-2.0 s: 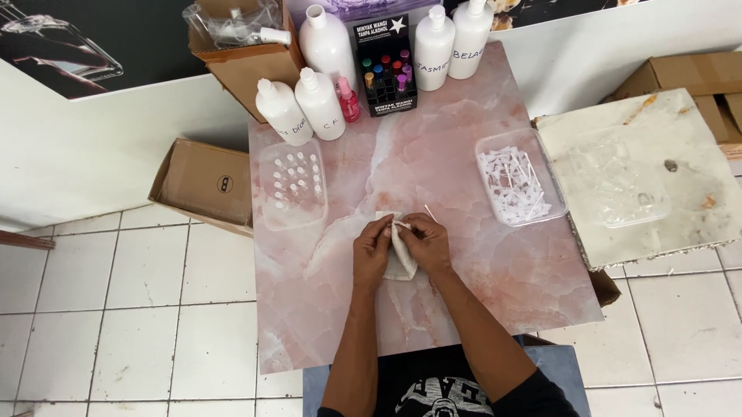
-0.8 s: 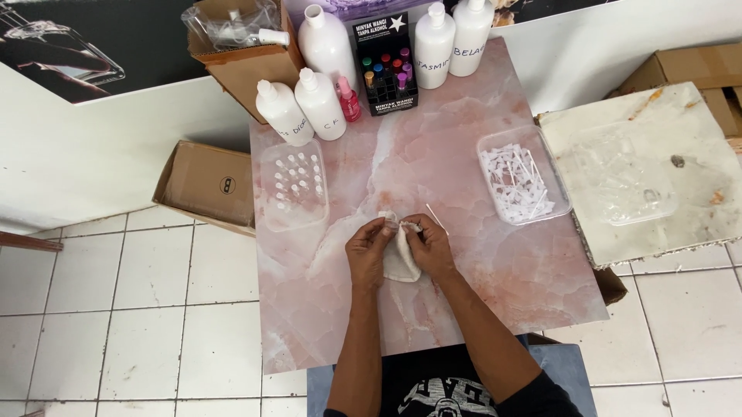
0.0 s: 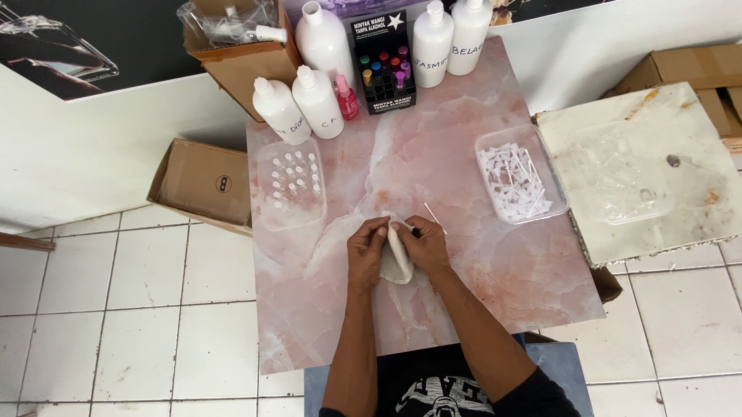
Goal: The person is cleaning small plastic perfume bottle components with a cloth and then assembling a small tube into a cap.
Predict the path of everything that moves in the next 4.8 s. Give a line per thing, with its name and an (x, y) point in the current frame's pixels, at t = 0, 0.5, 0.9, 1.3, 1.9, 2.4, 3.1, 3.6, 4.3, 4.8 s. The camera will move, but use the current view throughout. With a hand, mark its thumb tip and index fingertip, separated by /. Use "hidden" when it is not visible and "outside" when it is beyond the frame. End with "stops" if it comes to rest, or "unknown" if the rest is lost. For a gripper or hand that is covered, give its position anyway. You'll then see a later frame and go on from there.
small white cloth: (397, 254) (400, 255) (398, 252) (397, 245) (397, 244) (394, 242) (400, 203) (437, 198) (422, 214) (393, 243)
small clear plastic sprayer part: (386, 227) (387, 226) (389, 227) (386, 224) (386, 227) (360, 229) (382, 227) (389, 222) (367, 219) hidden
left hand: (384, 226)/(387, 217) (385, 228)/(386, 210) (393, 228)/(389, 219) (385, 224)/(382, 216) (388, 224)/(388, 220) (351, 225)/(351, 219) (371, 220)/(373, 212) (376, 214)/(377, 212) (359, 217)/(359, 213) (379, 218)/(384, 215)
right hand: (396, 224)/(396, 230) (402, 228)/(395, 221) (401, 224)/(405, 220) (394, 234)/(396, 220) (392, 224)/(397, 223) (391, 205)/(394, 210) (391, 171)/(400, 172) (441, 140)/(441, 145) (411, 170)/(418, 176) (386, 231)/(387, 220)

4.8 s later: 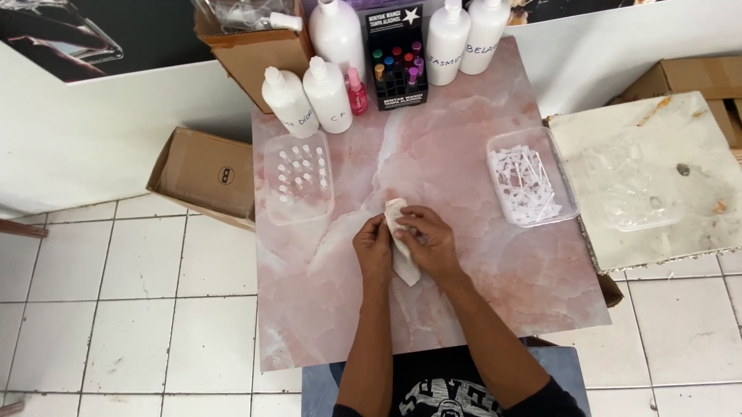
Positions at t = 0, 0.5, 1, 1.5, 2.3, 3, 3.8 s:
left hand: (387, 218)/(393, 216) (394, 219)/(399, 217) (392, 217)/(398, 216) (399, 219)/(405, 219) (406, 215)/(408, 224) (395, 216)/(400, 217) (387, 208)/(396, 217)
right hand: (394, 232)/(396, 221) (401, 229)/(401, 216) (408, 230)/(401, 218) (408, 225)/(404, 210) (419, 225)/(412, 213) (407, 224)/(406, 211) (423, 224)/(407, 209)

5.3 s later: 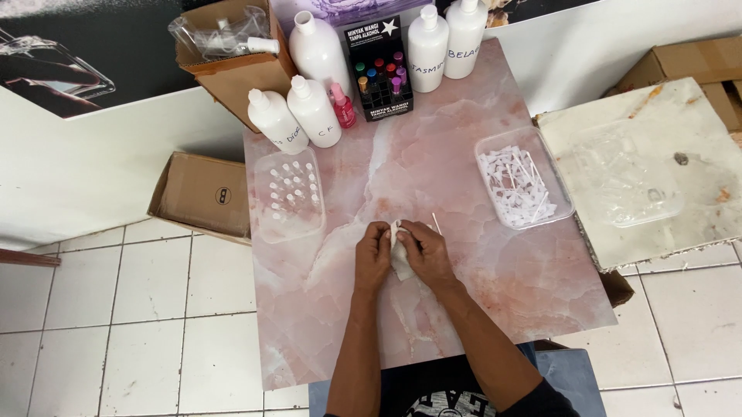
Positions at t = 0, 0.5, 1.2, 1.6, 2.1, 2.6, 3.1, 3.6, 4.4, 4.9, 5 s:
left hand: (386, 231)/(392, 230) (386, 220)/(395, 243) (394, 233)/(396, 221) (391, 230)/(393, 225) (394, 231)/(398, 219) (393, 231)/(393, 222) (387, 230)/(393, 220) (387, 229)/(393, 233) (393, 232)/(400, 228) (395, 218)/(400, 240) (393, 224)/(401, 233)

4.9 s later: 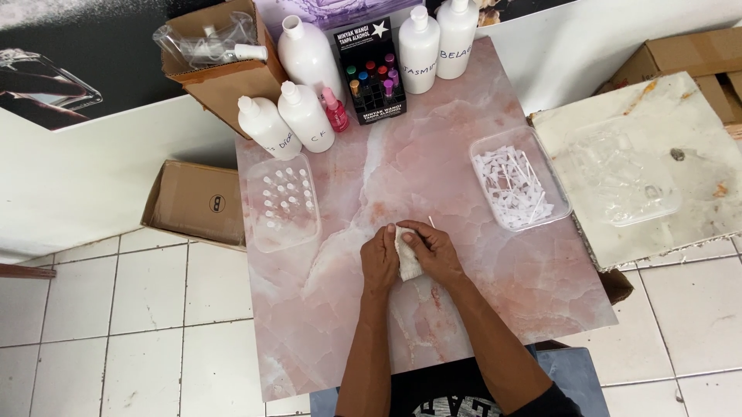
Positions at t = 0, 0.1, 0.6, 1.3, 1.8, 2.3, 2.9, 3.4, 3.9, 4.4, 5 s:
left hand: (390, 223)/(395, 245) (388, 230)/(397, 238) (386, 233)/(391, 235) (384, 228)/(393, 242) (385, 236)/(389, 232) (385, 235)/(389, 233) (383, 236)/(391, 237) (388, 241)/(389, 230) stops

